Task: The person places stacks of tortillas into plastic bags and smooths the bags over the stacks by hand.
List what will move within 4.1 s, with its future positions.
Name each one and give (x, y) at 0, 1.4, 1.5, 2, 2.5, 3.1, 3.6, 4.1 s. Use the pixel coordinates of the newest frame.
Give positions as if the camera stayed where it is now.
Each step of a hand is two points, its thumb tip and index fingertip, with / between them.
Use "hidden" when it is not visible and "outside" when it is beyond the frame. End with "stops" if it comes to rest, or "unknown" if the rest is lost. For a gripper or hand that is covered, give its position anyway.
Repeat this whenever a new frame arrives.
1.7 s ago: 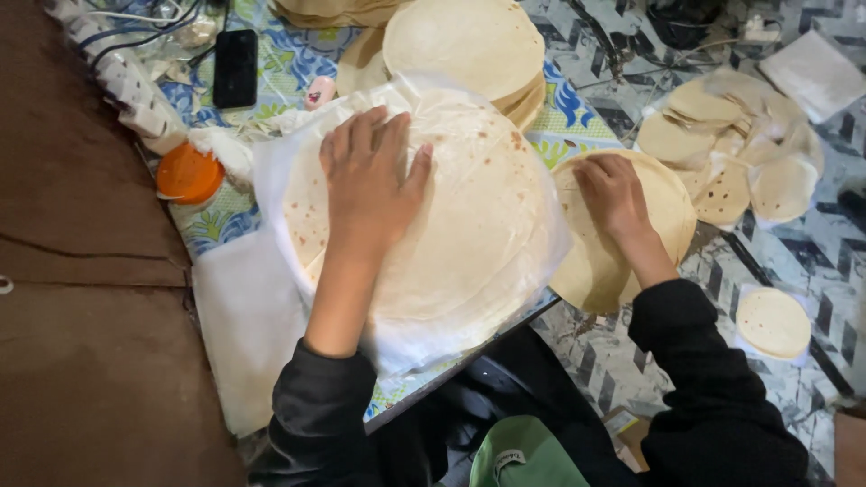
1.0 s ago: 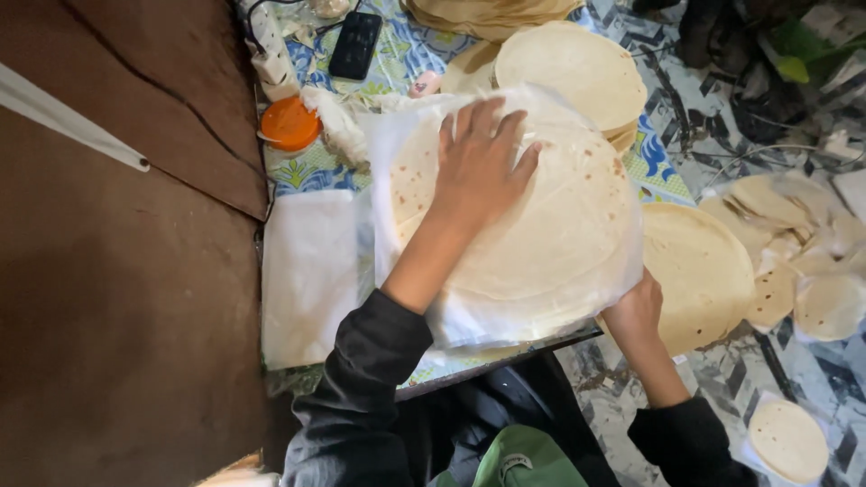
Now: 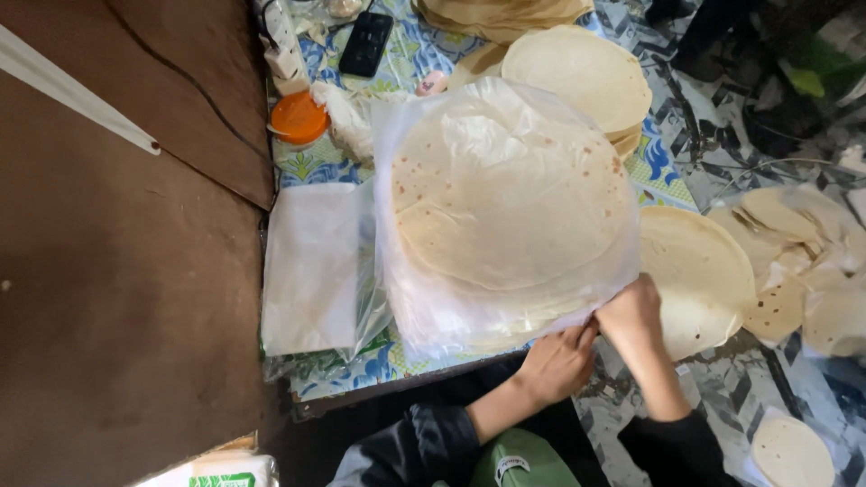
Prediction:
thin stack of tortillas: (682, 285) (682, 285) (682, 285) (674, 285) (696, 285) (698, 269) (686, 261) (671, 262)
left hand: (589, 360)/(594, 322) (600, 345)/(610, 304) (600, 347)/(610, 305) (600, 350)/(607, 306) (698, 370)/(713, 355) (741, 291)/(719, 276) (726, 292)/(702, 279) (695, 282)/(699, 281)
right hand: (594, 287)/(606, 282) (615, 318)/(619, 311) (618, 318)/(619, 310) (733, 320)/(750, 314) (766, 325)/(754, 314) (737, 299)/(740, 289) (722, 297)/(725, 293) (732, 297)/(736, 289)

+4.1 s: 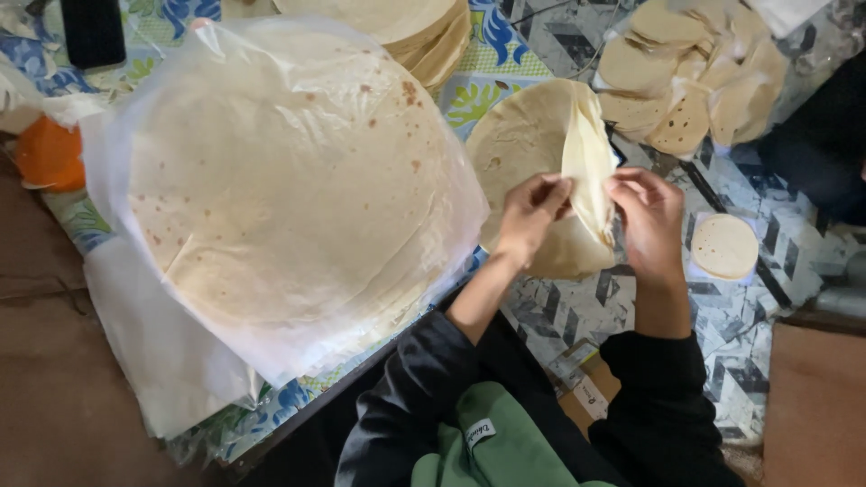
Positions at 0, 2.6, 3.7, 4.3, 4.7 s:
tortilla with small brown spots: (555, 173) outside (161, 294) outside outside
thin stack of tortillas: (534, 183) (536, 222) stops
clear plastic bag: (162, 345) (162, 345) (162, 345) (130, 344) (264, 331)
right hand: (609, 189)/(610, 178) (623, 464)/(585, 427) (337, 122)/(350, 99) (256, 218)/(236, 187) (230, 302)/(209, 300)

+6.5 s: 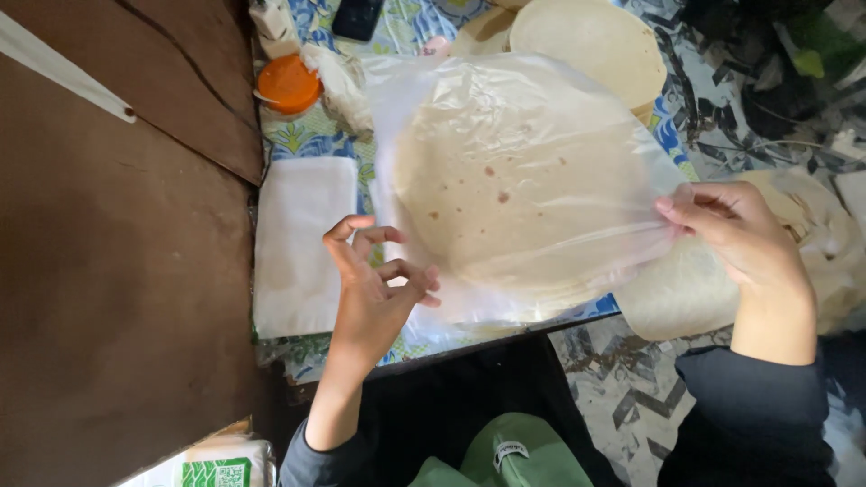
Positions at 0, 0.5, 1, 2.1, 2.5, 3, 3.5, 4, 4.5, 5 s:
tortilla with dark burn mark: (690, 277) (690, 277) (690, 277) (690, 277) (690, 277) (694, 255) (692, 254) (691, 258) (677, 261) (684, 288)
thin stack of tortillas: (690, 283) (690, 283) (690, 283) (690, 283) (690, 283) (690, 283) (690, 283) (690, 283) (675, 267) (678, 292)
left hand: (430, 275)/(373, 224) (432, 255)/(432, 206) (480, 166)/(414, 108) (437, 155)/(402, 106) (607, 348)/(624, 321) (587, 336)/(593, 290) (594, 326)/(606, 280) (596, 323)/(605, 277) (593, 320)/(606, 273) (625, 340)/(653, 315)
right hand: (667, 208)/(671, 222) (632, 195)/(657, 130) (563, 132)/(569, 89) (659, 196)/(663, 178) (610, 291)/(646, 253) (611, 289)/(619, 267) (620, 279)/(633, 272) (621, 273)/(629, 270) (707, 279)/(724, 262) (737, 338)/(754, 326)

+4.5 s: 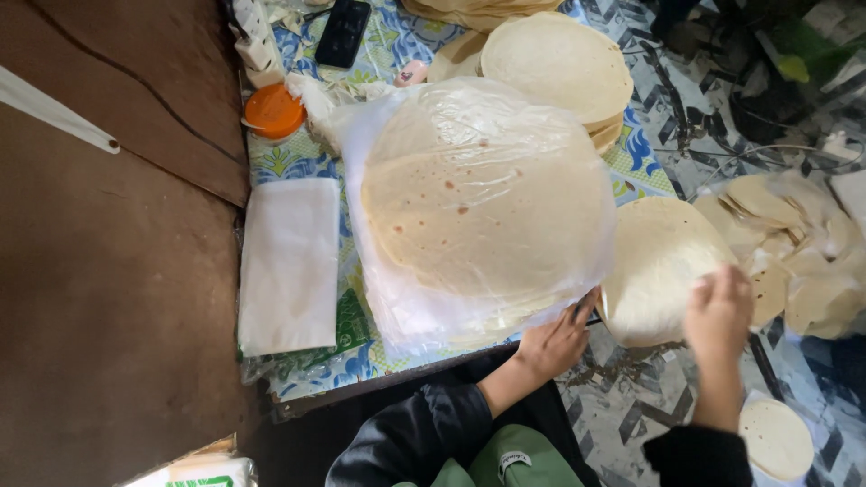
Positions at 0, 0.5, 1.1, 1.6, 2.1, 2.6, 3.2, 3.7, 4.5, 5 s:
tortilla with dark burn mark: (663, 271) (682, 296) (743, 300) (760, 299) (750, 295) (719, 295) (679, 278) (674, 290) (778, 327) (752, 435)
thin stack of tortillas: (663, 276) (675, 301) (726, 302) (733, 299) (723, 295) (695, 295) (669, 282) (660, 286) (755, 402) (759, 467)
left hand: (585, 334)/(594, 287) (619, 352)/(645, 326) (670, 348)/(689, 317) (738, 368)/(728, 333) (718, 352)/(723, 338) (695, 330)/(691, 329) (716, 332)/(695, 308) (678, 300)/(668, 291) (724, 249)/(724, 266) (648, 323)/(654, 335)
right hand: (698, 286)/(714, 268) (737, 344)/(752, 330) (759, 361)/(741, 339) (753, 359)/(742, 330) (733, 352)/(736, 330) (717, 348)/(725, 328) (704, 331)/(710, 329) (712, 330)/(710, 329) (843, 334)/(847, 319) unknown

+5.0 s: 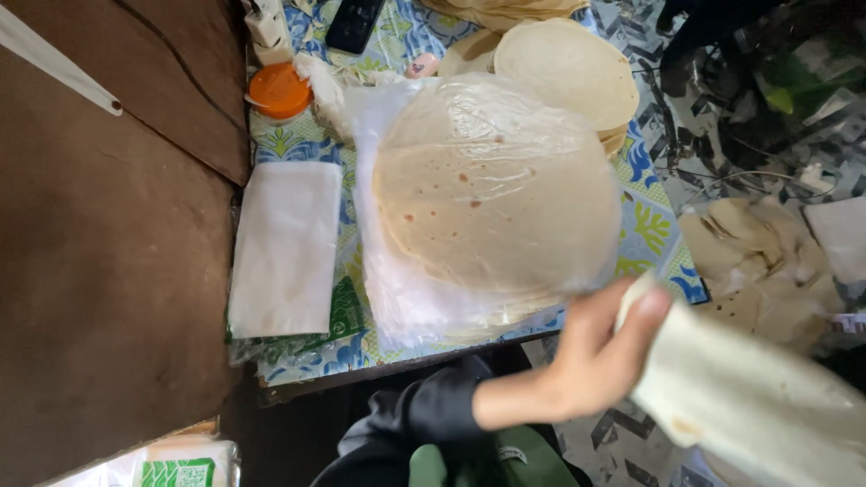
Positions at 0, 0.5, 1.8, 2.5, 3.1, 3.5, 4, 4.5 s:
tortilla with dark burn mark: (751, 399) (806, 255) (591, 265) (508, 179) (496, 185) (487, 178) stops
thin stack of tortillas: (751, 440) (418, 404) hidden (609, 264) stops
left hand: (653, 301)/(656, 315) (421, 456)/(424, 438) (441, 292)/(448, 263) (398, 161)/(371, 129) (402, 196)/(337, 141) (443, 290)/(441, 285) (302, 269)/(275, 255) (302, 270)/(275, 260)

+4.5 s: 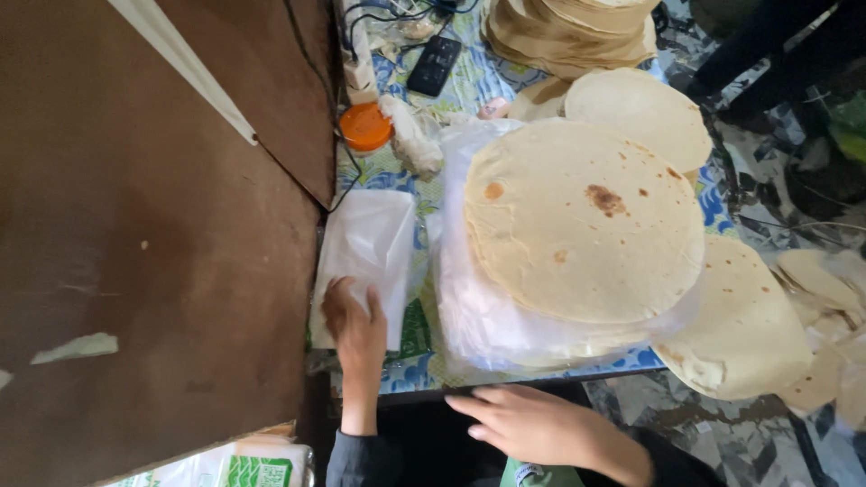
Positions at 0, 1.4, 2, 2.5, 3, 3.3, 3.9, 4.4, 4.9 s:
clear plastic bag: (365, 268) (371, 270) (402, 311) (594, 263) (670, 402) (595, 389) (633, 246) (642, 272) (611, 231)
left hand: (380, 293)/(357, 282) (362, 314)/(341, 304) (399, 317)/(387, 297) (371, 287)/(346, 292) (437, 308)/(437, 287) (563, 458)/(505, 299) (440, 276)/(441, 248) (493, 219)/(482, 165) (466, 141)/(470, 152)
right hand: (476, 442)/(455, 411) (422, 314)/(411, 314) (433, 383)/(422, 373) (751, 222)/(734, 236) (665, 271)/(645, 263) (557, 316)/(567, 302) (711, 173)/(697, 162) (725, 232)/(710, 240) (697, 138)/(698, 124)

